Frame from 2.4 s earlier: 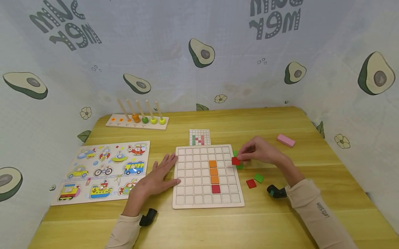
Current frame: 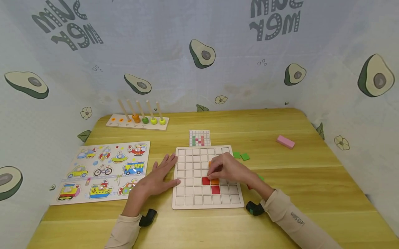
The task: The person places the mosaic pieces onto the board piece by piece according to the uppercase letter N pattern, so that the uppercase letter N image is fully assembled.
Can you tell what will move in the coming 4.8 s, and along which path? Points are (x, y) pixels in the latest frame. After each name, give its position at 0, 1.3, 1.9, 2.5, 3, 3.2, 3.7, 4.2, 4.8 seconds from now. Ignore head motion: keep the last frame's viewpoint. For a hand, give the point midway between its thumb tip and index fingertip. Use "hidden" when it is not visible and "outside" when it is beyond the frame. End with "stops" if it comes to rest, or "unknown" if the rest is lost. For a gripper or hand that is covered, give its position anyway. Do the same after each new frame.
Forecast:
red square tile: (251, 185) (251, 185) (251, 185) (248, 184) (247, 182) (247, 183) (246, 181) (244, 181) (225, 173)
right hand: (215, 179) (256, 181) (257, 183) (255, 182) (254, 181) (254, 182) (254, 183) (252, 180) (233, 172)

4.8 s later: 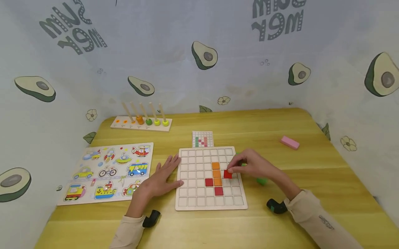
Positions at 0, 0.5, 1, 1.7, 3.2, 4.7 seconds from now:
red square tile: (228, 174) (207, 170) (200, 171) (200, 173) stops
right hand: (236, 174) (215, 168) (207, 170) (207, 171) (215, 161) (247, 156)

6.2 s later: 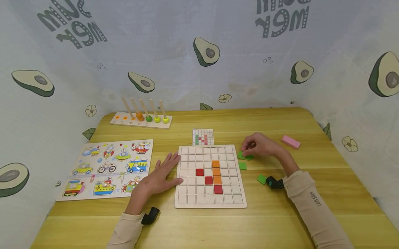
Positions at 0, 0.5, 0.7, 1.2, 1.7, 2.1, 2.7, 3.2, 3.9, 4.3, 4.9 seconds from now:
green square tile: (241, 155) (240, 154) (237, 153) (225, 156) (210, 157) (199, 161) (194, 163) stops
right hand: (250, 154) (249, 153) (246, 152) (233, 154) (217, 155) (206, 159) (201, 161) (201, 164) stops

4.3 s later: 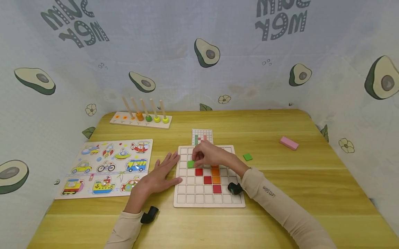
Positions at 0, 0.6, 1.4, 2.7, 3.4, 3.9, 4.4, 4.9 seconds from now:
right hand: (201, 166) (202, 166) (202, 165) (239, 155) (247, 152) stops

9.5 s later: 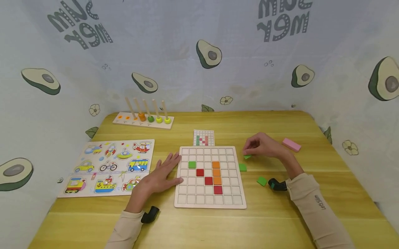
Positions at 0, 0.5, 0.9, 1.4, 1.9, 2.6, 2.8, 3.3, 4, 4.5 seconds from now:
green square tile: (247, 156) (230, 157) (221, 160) (210, 159) (199, 160) (192, 167) (191, 167) (192, 171) stops
right hand: (252, 154) (238, 156) (229, 158) (218, 157) (206, 160) (200, 166) (199, 167) (199, 169) (198, 170) (199, 173)

